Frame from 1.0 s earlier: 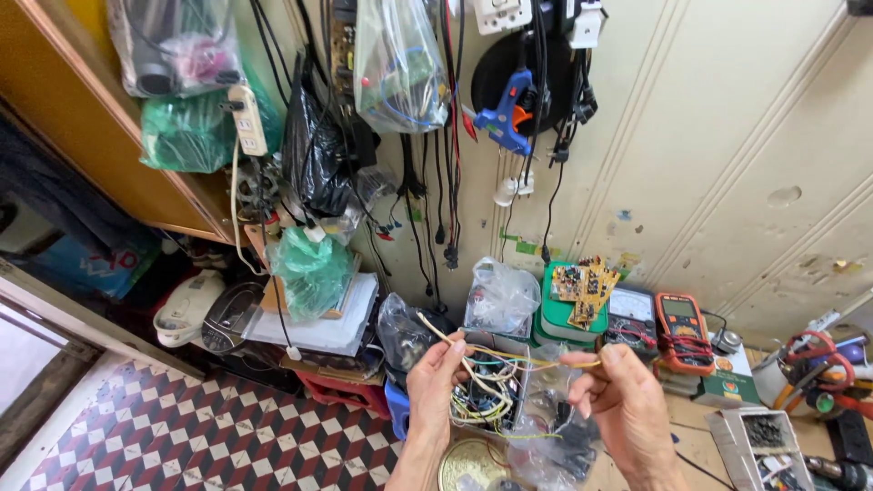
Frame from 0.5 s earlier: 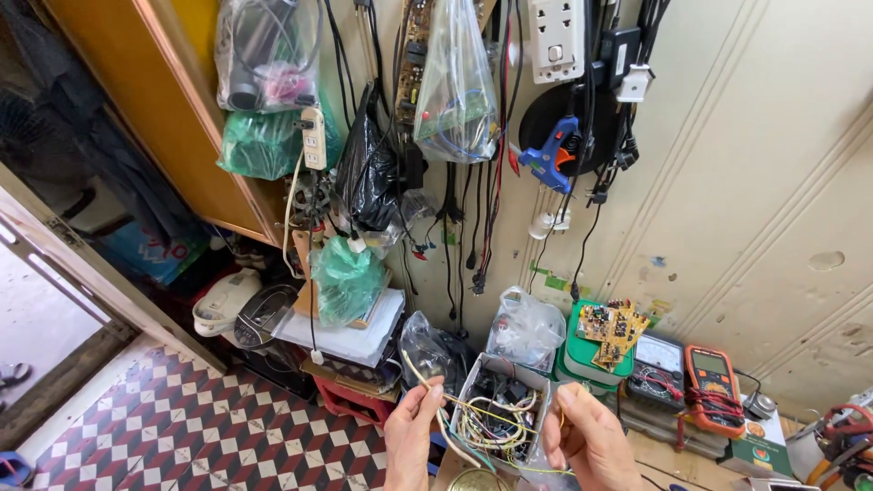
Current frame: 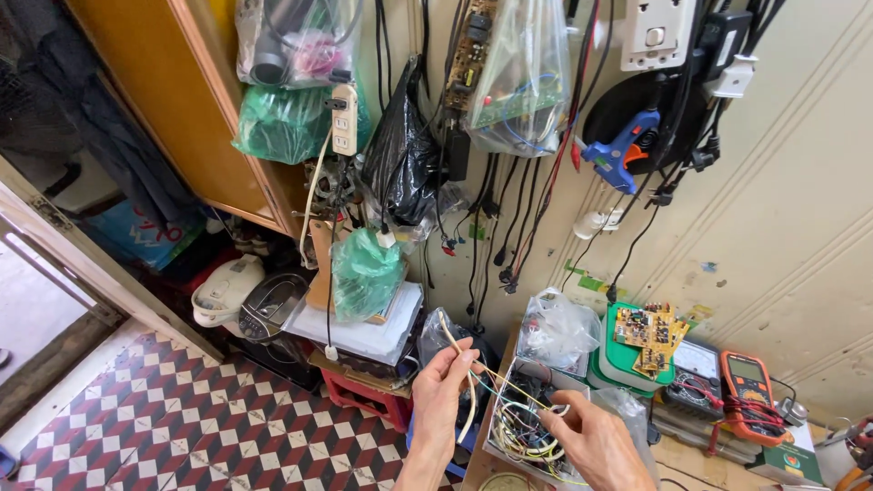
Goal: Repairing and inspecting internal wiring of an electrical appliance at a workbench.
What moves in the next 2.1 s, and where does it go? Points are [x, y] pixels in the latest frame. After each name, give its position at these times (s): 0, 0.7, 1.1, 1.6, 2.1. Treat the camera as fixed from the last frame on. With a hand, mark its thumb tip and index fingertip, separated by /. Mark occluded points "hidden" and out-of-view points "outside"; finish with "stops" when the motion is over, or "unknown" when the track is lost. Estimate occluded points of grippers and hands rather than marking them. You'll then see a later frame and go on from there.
cream-sleeved wire bundle: [465, 366] [475, 349] [509, 345] [581, 371] [605, 408]
yellow wire: [521, 391] [518, 394] [569, 399] [783, 391] [713, 443]
left hand: [468, 354]/[473, 344] [475, 333]/[481, 323] [507, 317]/[514, 318] [573, 346]/[580, 346] [600, 387]/[607, 384]
right hand: [545, 415]/[556, 402] [545, 438]/[546, 432] [609, 468]/[611, 475] [773, 470]/[744, 446] [726, 469]/[692, 453]

